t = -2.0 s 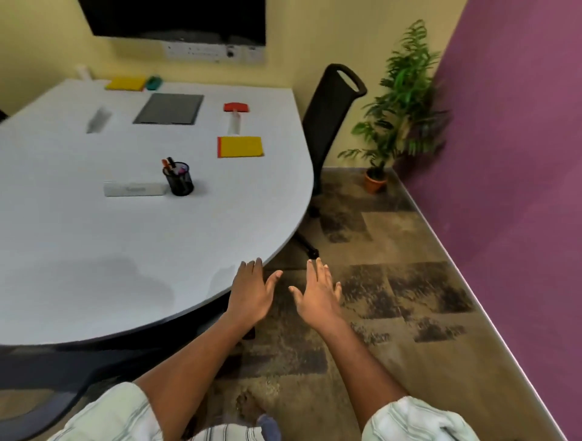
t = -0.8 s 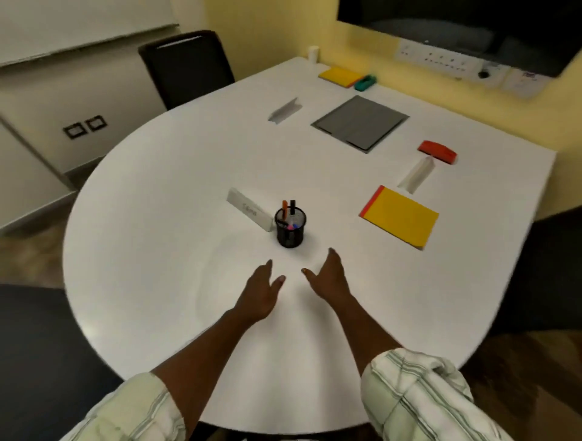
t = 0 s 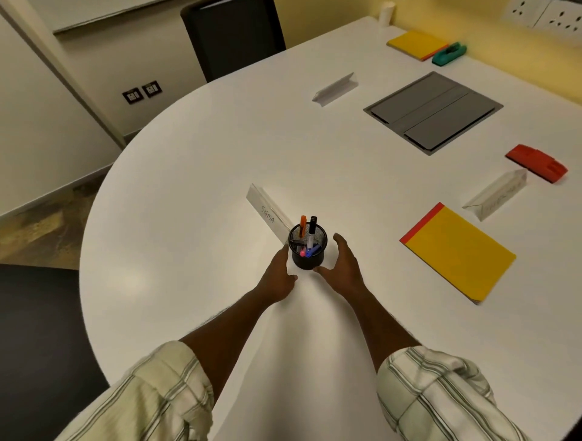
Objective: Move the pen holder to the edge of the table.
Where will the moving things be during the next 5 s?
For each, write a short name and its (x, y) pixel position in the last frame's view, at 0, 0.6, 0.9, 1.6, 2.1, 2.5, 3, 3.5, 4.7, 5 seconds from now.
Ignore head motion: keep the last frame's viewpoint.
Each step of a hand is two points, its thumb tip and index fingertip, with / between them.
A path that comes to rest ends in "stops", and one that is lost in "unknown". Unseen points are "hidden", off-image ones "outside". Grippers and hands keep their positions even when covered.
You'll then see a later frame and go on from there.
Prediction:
black mesh pen holder with pens: (307, 246) (305, 248) (301, 271) (236, 390) outside outside outside outside outside outside
left hand: (295, 278)/(294, 243) (297, 278)/(290, 243) (293, 303)/(285, 264) outside/(209, 397) outside outside outside outside outside outside
right hand: (313, 267)/(335, 236) (299, 259)/(310, 234) (284, 289)/(301, 258) outside/(217, 411) outside outside outside outside outside outside

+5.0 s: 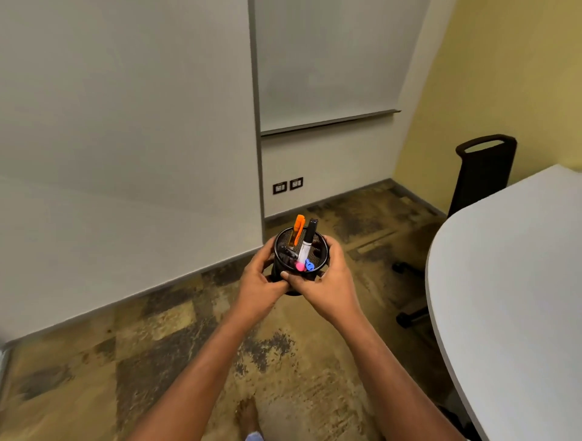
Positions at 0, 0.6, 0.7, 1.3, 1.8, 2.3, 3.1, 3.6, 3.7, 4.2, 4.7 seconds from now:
black mesh pen holder with pens: (301, 255) (325, 161) (331, 150) (364, 116) (392, 99) (433, 94) (503, 95) (542, 105) (554, 106) outside outside
left hand: (293, 279)/(289, 229) (316, 173)/(320, 144) (324, 163)/(327, 136) (358, 127)/(361, 109) (383, 107)/(392, 89) (424, 100)/(433, 84) (490, 98)/(507, 86) (531, 105)/(550, 94) (541, 108)/(561, 96) outside outside
right hand: (284, 269)/(312, 232) (311, 162)/(335, 149) (318, 153)/(341, 141) (354, 115)/(372, 107) (382, 96)/(400, 91) (423, 92)/(441, 88) (492, 88)/(514, 87) (532, 98)/(555, 98) (542, 100)/(565, 100) outside outside

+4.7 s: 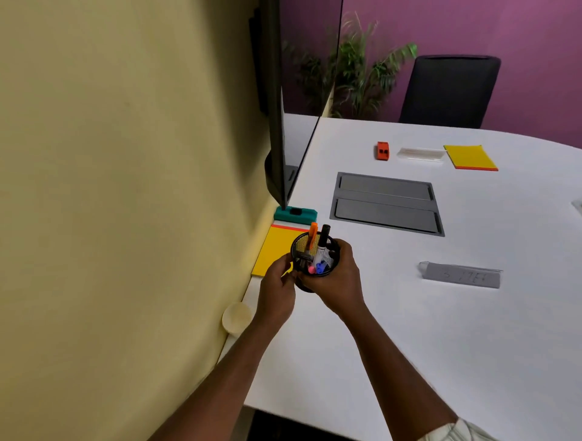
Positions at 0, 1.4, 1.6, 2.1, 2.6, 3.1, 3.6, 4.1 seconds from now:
black mesh pen holder with pens: (315, 257) (312, 178) (309, 179) stops
left hand: (294, 270)/(298, 252) (323, 212)/(312, 192) (319, 211)/(307, 191) (320, 210)/(310, 191) (320, 213)/(310, 193) (323, 216)/(313, 196) (328, 222)/(316, 203) (337, 240)/(323, 222)
right hand: (296, 274)/(324, 242) (305, 182)/(317, 171) (301, 182)/(313, 171) (298, 180)/(311, 171) (300, 190)/(319, 176) (306, 199)/(320, 185) (323, 207)/(335, 195) (338, 238)/(354, 221)

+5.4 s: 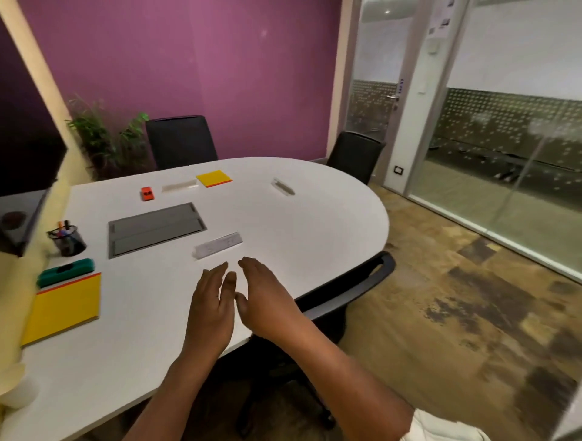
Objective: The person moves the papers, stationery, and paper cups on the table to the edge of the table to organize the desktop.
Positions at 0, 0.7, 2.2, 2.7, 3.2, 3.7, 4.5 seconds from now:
left hand: (228, 276)/(227, 261) (452, 227)/(447, 218) (469, 137)/(470, 139) (438, 124)/(433, 121) (411, 119)/(406, 115) (380, 110)/(372, 108) (334, 106)/(324, 106)
right hand: (236, 290)/(242, 255) (454, 232)/(449, 217) (469, 141)/(467, 140) (436, 128)/(436, 122) (410, 122)/(409, 117) (379, 114)/(377, 111) (330, 109)/(327, 106)

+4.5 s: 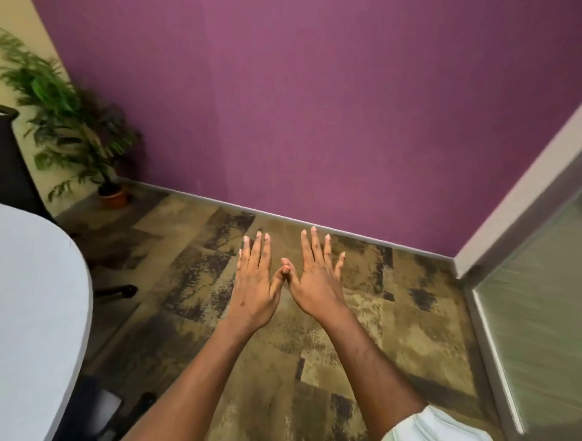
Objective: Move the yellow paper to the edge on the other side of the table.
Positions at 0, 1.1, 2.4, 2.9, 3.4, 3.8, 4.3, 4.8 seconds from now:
left hand: (286, 273)/(265, 239) (172, 148)/(160, 140) outside outside outside outside outside outside
right hand: (286, 265)/(306, 235) (171, 144)/(183, 132) outside outside outside outside outside outside

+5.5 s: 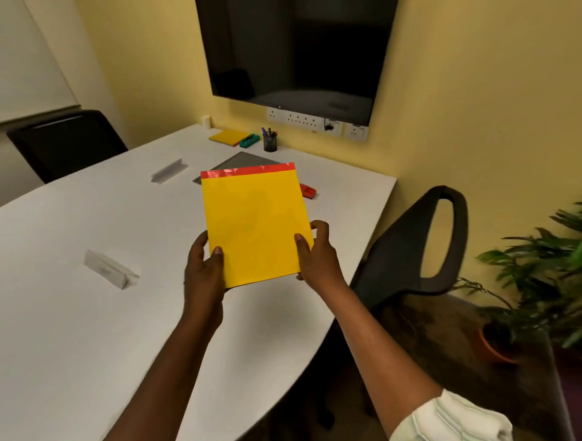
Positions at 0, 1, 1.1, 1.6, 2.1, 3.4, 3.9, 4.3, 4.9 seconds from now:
yellow paper pad with red strip: (257, 225) outside outside outside (533, 140) (399, 94) (362, 108) (348, 120) (330, 139)
left hand: (214, 246)/(204, 228) (536, 258)/(508, 229) (550, 247)/(526, 220) (558, 187)/(580, 169) (505, 149)/(494, 138) (393, 104)/(384, 101) (366, 116)/(357, 115) (353, 126)/(344, 126) (332, 148)/(322, 150)
right hand: (296, 234)/(305, 227) outside outside outside (563, 152)/(566, 149) (419, 97)/(417, 92) (379, 106)/(376, 103) (362, 118)/(359, 116) (347, 134)/(343, 132)

